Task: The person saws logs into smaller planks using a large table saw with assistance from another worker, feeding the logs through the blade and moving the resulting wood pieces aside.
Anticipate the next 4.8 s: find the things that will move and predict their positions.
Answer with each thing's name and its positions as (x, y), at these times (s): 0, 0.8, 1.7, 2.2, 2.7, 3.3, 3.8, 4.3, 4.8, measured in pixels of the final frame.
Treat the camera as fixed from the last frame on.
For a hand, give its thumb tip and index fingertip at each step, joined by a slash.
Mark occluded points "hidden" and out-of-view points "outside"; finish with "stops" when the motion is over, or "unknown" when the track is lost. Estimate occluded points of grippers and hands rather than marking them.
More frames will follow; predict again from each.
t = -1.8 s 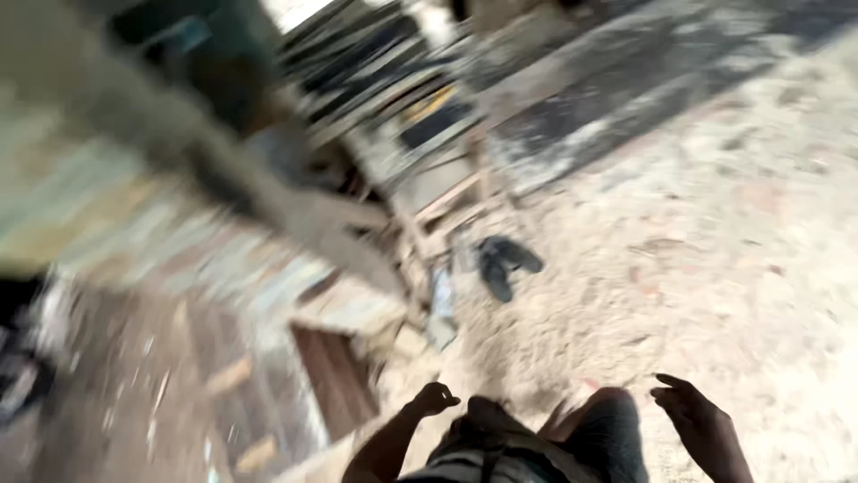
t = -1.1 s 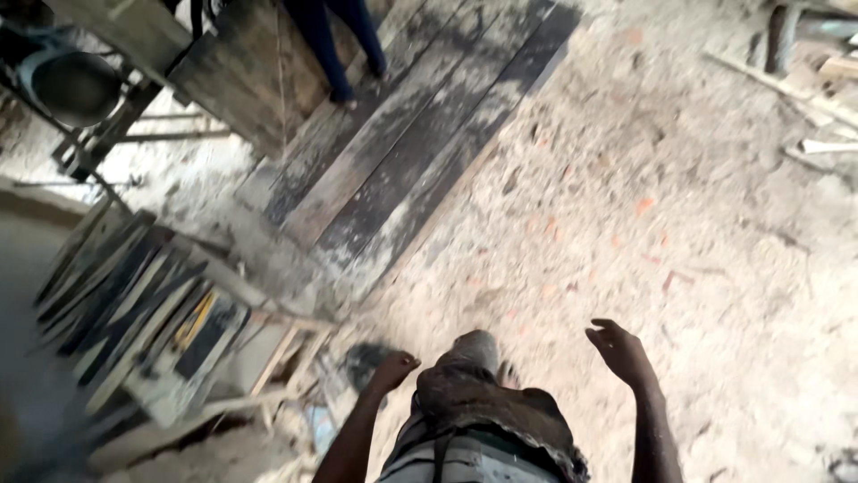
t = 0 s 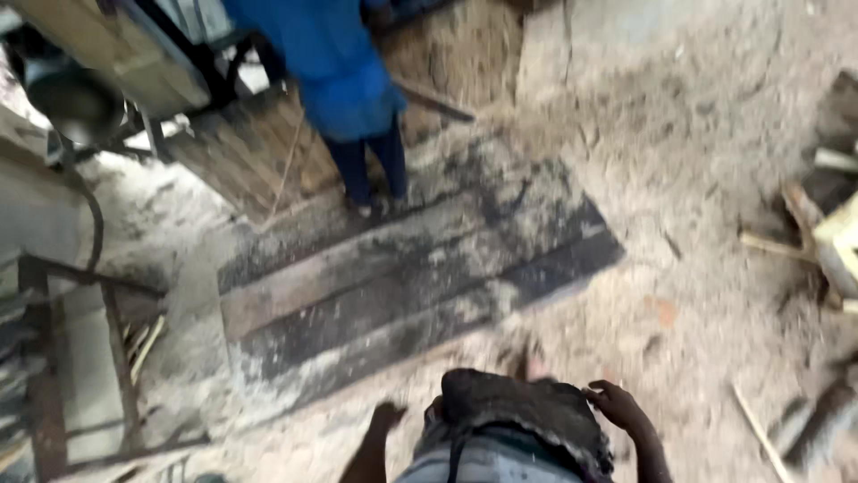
left hand: (424, 397)/(401, 409) (474, 164)/(467, 173) outside outside outside outside unknown
right hand: (579, 376)/(584, 371) (591, 69)/(583, 75) outside outside outside outside outside outside outside

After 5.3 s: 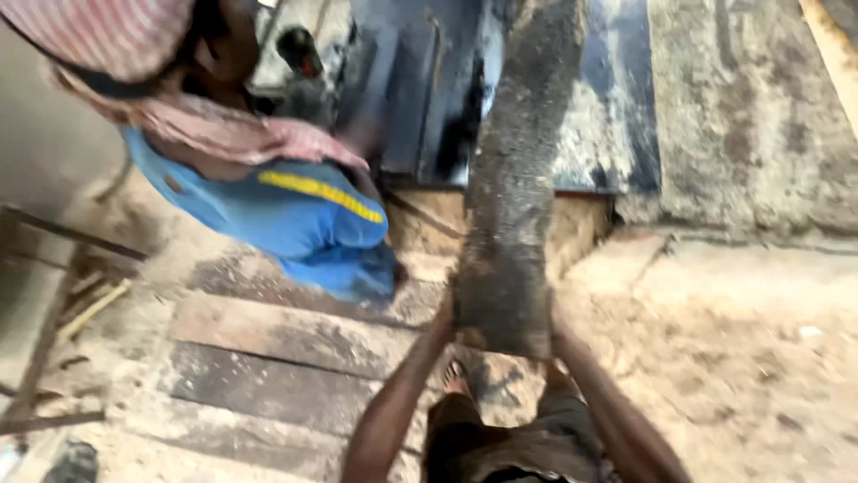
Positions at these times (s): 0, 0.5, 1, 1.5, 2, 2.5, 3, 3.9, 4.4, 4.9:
dark bark-covered log: (520, 168) (456, 385) (445, 478) (453, 362) (461, 292) (478, 213) (494, 117) (474, 13) (482, 2) (482, 10)
left hand: (455, 273)/(492, 278) (418, 480)/(437, 465) outside (411, 445)/(440, 442) (429, 394)/(453, 396) (445, 330)/(470, 346) (437, 228)/(464, 237) (497, 148)/(468, 150) (502, 94)/(467, 108) (498, 115)/(460, 93)
right hand: (554, 285)/(516, 292) outside outside (534, 442)/(498, 448) (539, 400)/(506, 403) (545, 327)/(512, 335) (547, 259)/(525, 270) (520, 146)/(542, 136) (514, 92)/(535, 84) (513, 82)/(539, 59)

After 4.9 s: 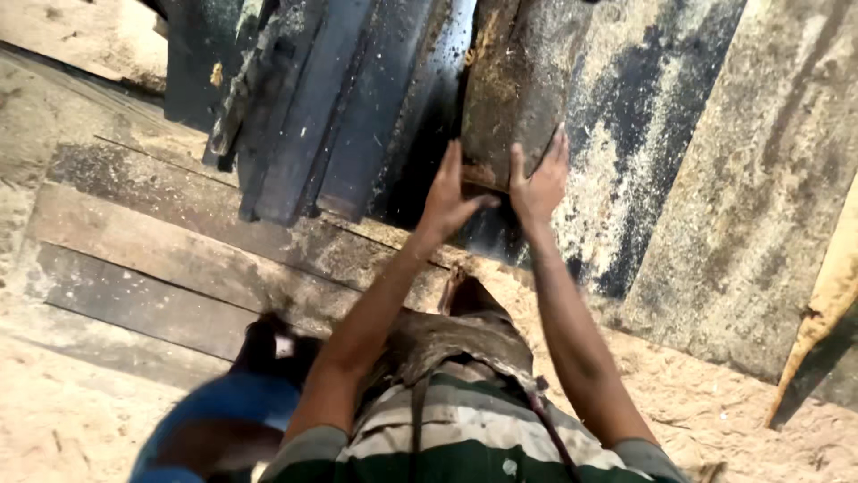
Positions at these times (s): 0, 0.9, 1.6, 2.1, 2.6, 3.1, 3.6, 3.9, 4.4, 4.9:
dark bark-covered log: (520, 87) (552, 0) outside (604, 71) (487, 242) (374, 390) (325, 447) (333, 414) (353, 369) (384, 288)
left hand: (491, 179)/(451, 124) (438, 251)/(431, 235) (366, 335)/(351, 333) (369, 319)/(355, 303) (419, 291)/(439, 300) (287, 457)/(311, 471) outside outside (275, 459)/(295, 458) (304, 387)/(327, 402)
right hand: (526, 135)/(571, 115) outside outside (528, 132)/(619, 97) (413, 365)/(481, 350) (413, 366)/(434, 333) (342, 438)/(372, 398) (348, 415)/(370, 377) (379, 343)/(390, 313) (446, 269)/(463, 252)

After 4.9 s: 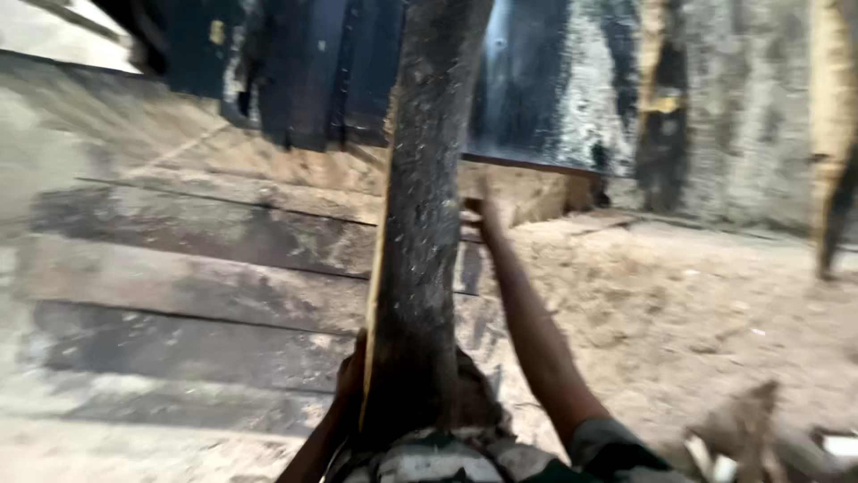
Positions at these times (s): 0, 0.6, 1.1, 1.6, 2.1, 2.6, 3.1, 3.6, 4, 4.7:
dark bark-covered log: (422, 215) (422, 121) (447, 11) outside outside hidden hidden hidden hidden hidden
long thin pale offcut: hidden hidden hidden hidden hidden outside (524, 78) (489, 137) (432, 125) (401, 45)
left hand: (363, 329)/(388, 351) (363, 222)/(384, 239) (406, 103)/(393, 95) outside outside (404, 190)/(403, 185) (463, 214)/(461, 214) (457, 242)/(458, 262) (415, 228)/(436, 253) (382, 103)/(370, 131)
right hand: (482, 173)/(488, 169) (575, 144)/(554, 148) (444, 94)/(449, 99) (499, 1)/(487, 20) (602, 150)/(610, 146) (626, 109)/(685, 85) (554, 137)/(567, 160) (463, 270)/(472, 252) (399, 201)/(415, 195) (442, 97)/(444, 74)

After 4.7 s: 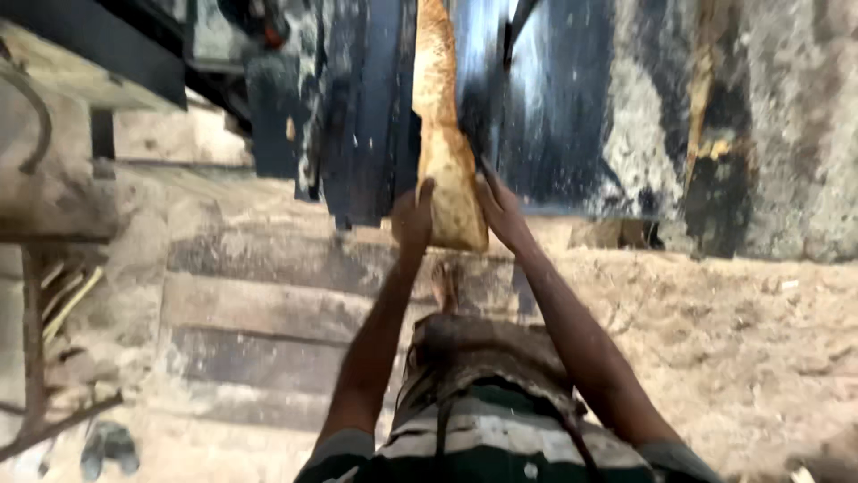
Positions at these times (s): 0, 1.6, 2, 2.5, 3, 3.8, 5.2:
long thin pale offcut: (444, 134) outside outside outside hidden hidden hidden
short pale slab with a bark back: hidden (622, 67) (612, 120) (612, 120) (612, 120) (580, 269) (499, 107)
flat dark guide bar: (373, 107) (373, 107) (373, 113) (422, 142) (452, 124) stops
left hand: (430, 186)/(422, 206) (405, 199)/(366, 189) (400, 208)/(356, 209) (456, 250)/(458, 259) (460, 236)/(461, 239) (537, 244)/(559, 216) (487, 172)/(483, 180)
right hand: (480, 191)/(482, 165) (622, 127)/(634, 124) (547, 211)/(557, 200) (488, 225)/(491, 217) (458, 152)/(475, 131) (594, 342)/(619, 286) (525, 134)/(532, 120)

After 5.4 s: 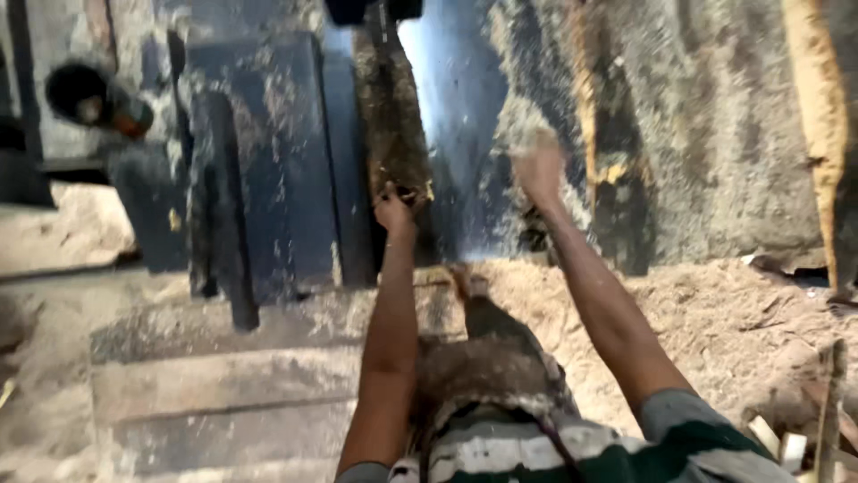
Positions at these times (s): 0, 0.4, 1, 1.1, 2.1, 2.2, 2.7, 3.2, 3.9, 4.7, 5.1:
dark bark slab with a yellow knot: (610, 148) (586, 121) (497, 403) (495, 416) (478, 468) (476, 470) (456, 432) (433, 275) (433, 215) (413, 191) (409, 172)
short pale slab with a bark back: (393, 114) (382, 84) (382, 84) (382, 84) hidden hidden hidden hidden hidden hidden hidden
left hand: (390, 177)/(385, 177) (448, 224)/(457, 231) outside/(489, 472) outside outside outside outside (455, 379)/(455, 377) (454, 297)/(413, 286) (456, 298)/(423, 295) (452, 267)/(439, 263)
right hand: (507, 153)/(534, 132) (556, 161)/(613, 124) (485, 442)/(517, 392) (485, 460)/(516, 409) outside outside (463, 467)/(490, 421) (443, 315)/(468, 286) (444, 219)/(466, 192) (450, 257)/(463, 230) (440, 223)/(460, 194)

